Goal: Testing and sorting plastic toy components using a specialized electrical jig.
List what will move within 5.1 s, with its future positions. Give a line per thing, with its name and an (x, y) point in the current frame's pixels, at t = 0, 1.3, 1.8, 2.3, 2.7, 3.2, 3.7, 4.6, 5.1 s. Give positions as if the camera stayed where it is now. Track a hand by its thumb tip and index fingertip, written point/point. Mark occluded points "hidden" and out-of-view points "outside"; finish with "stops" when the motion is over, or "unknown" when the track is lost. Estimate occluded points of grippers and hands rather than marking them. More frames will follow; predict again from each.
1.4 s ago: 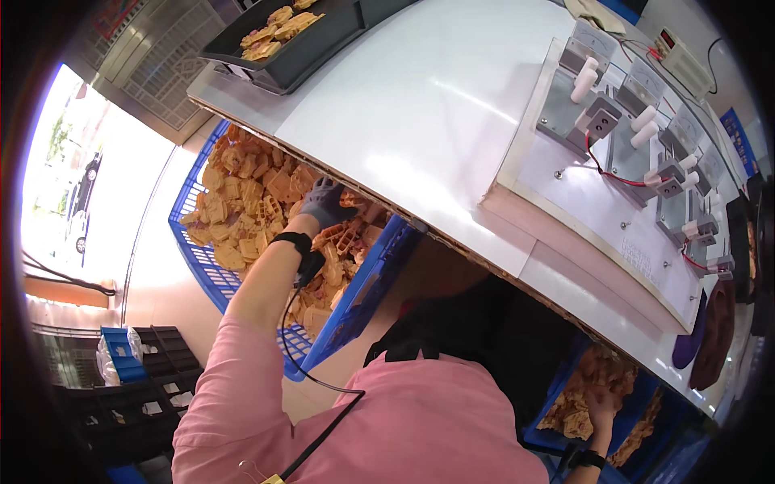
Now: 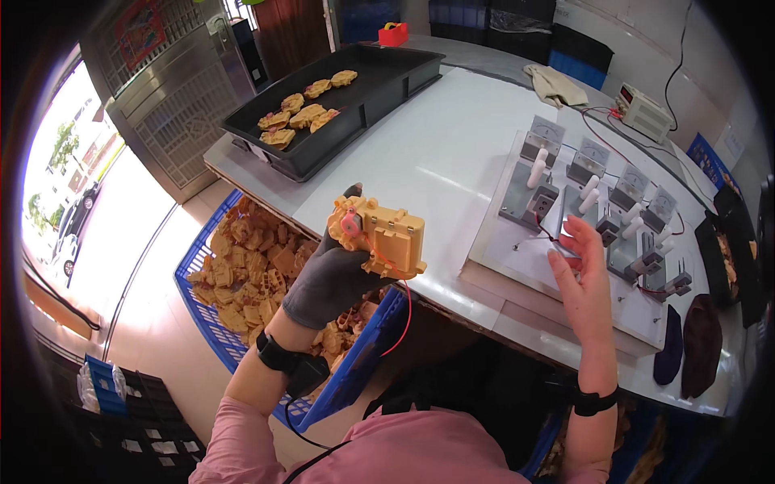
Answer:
yellow plastic toy gearbox: (378, 237) (459, 149) (552, 139) (570, 138) (563, 143) (539, 155) (539, 165) stops
yellow plastic toy gearbox: hidden hidden hidden hidden hidden hidden hidden (307, 297) (318, 248)
left hand: (367, 258)/(366, 199) (440, 139)/(443, 145) (548, 161)/(548, 120) (558, 161)/(567, 126) (554, 167)/(563, 126) (542, 172)/(534, 139) (315, 196)/(327, 196) (315, 319)/(304, 302) (309, 268)/(326, 261)
right hand: (554, 255)/(569, 221) (520, 242)/(533, 206) (539, 237)/(546, 204) (545, 234)/(552, 202) (538, 237)/(548, 202) (518, 246)/(533, 207) (530, 241)/(538, 231) (512, 246)/(520, 233) (530, 243)/(535, 231)

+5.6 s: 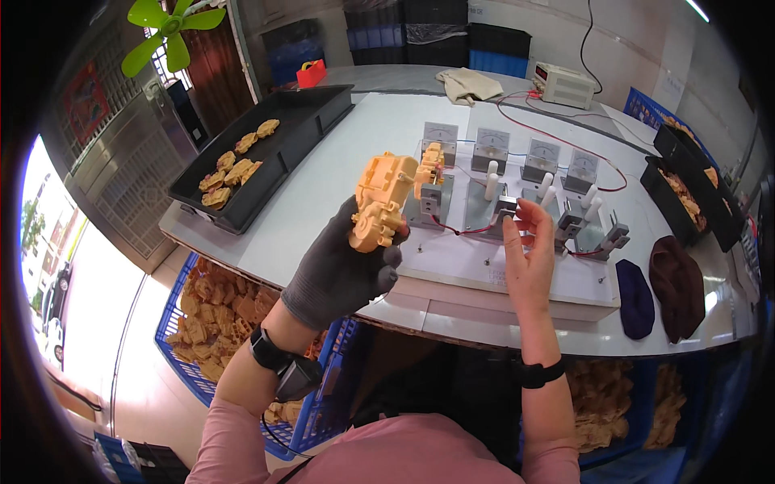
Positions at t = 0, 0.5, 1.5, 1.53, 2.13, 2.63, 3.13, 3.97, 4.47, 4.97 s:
yellow plastic toy gearbox: (383, 201) (393, 192) (460, 144) (462, 142) (492, 158) (494, 176) stops
left hand: (344, 197)/(391, 208) (355, 184)/(407, 196) (446, 161)/(453, 129) (450, 156)/(461, 127) (478, 199)/(514, 176) (307, 350)/(314, 341) (313, 346)/(303, 331) (293, 332)/(281, 308) (300, 339)/(291, 330) (260, 336)/(272, 329)
right hand: (505, 222)/(520, 203) (502, 224)/(514, 196) (490, 234)/(495, 222) (489, 233)/(494, 222) (486, 236)/(495, 218) (498, 232)/(502, 233) (489, 254)/(488, 249) (486, 255)/(479, 247) (501, 255)/(487, 246) (489, 258)/(484, 247)

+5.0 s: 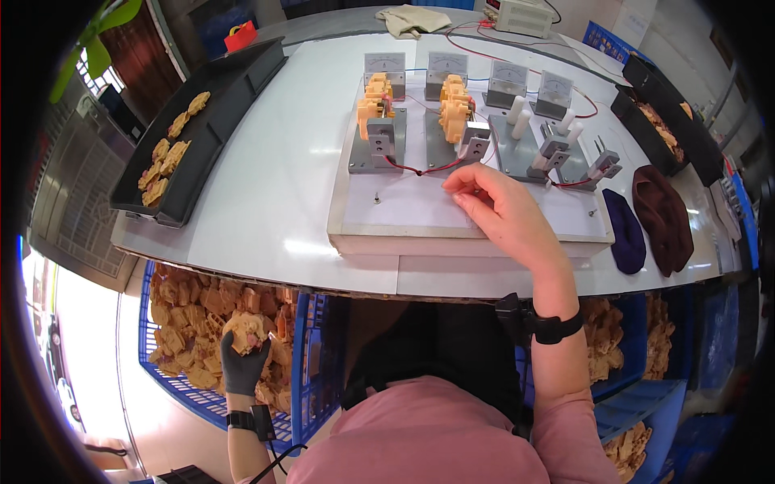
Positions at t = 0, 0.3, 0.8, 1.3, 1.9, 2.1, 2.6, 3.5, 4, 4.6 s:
yellow plastic toy gearbox: (247, 330) (257, 316) (504, 202) (528, 175) (491, 138) (466, 118) (460, 113) (505, 91) (517, 123) (525, 120)
left hand: (231, 330)/(242, 318) (222, 322)/(240, 272) (520, 233)/(496, 184) (546, 239)/(517, 171) (476, 142)/(489, 140) (434, 96)/(462, 114) (422, 82)/(470, 112) (527, 70)/(495, 54) (534, 128)/(534, 108) (270, 211)/(271, 203)
right hand: (461, 199)/(454, 187) (467, 211)/(461, 189) (521, 262)/(540, 196) (542, 238)/(564, 183) (574, 186)/(589, 148) (559, 151)/(564, 132) (546, 161)/(547, 147) (545, 163)/(543, 164) (544, 161)/(545, 158) (525, 203)/(532, 197)

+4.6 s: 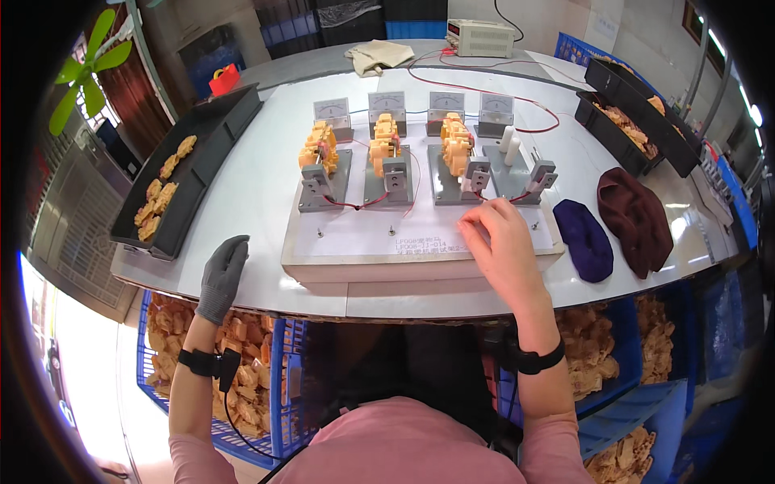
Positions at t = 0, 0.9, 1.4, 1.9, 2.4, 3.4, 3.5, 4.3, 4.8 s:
right hand: (462, 224)/(470, 218) (481, 222)/(482, 221) (506, 137)/(501, 122) (464, 160)/(467, 148) (464, 161)/(462, 145) (493, 212)/(493, 208) (494, 210)/(496, 209) (474, 218)/(480, 215) (477, 217)/(480, 214)

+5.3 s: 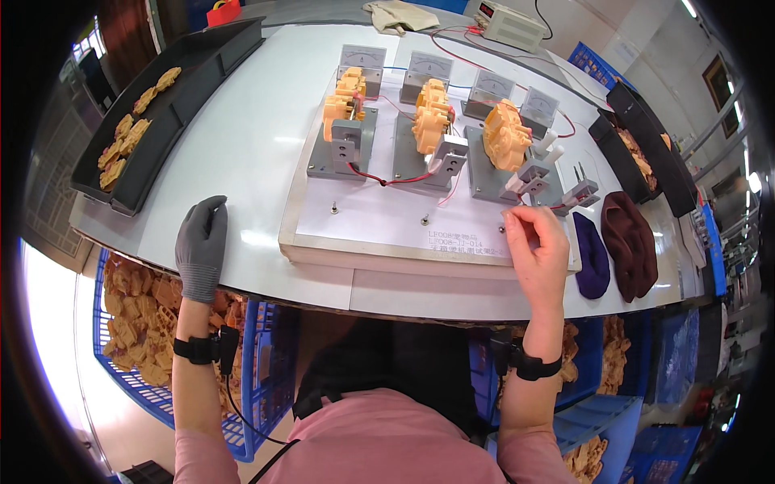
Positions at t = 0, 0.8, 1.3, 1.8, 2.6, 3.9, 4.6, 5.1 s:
left hand: (219, 211)/(219, 203) (219, 209)/(220, 200) (218, 210)/(219, 201) (218, 209)/(219, 200) (218, 211)/(219, 202) (337, 214)/(326, 198) (336, 214)/(326, 202) (335, 215)/(326, 204)

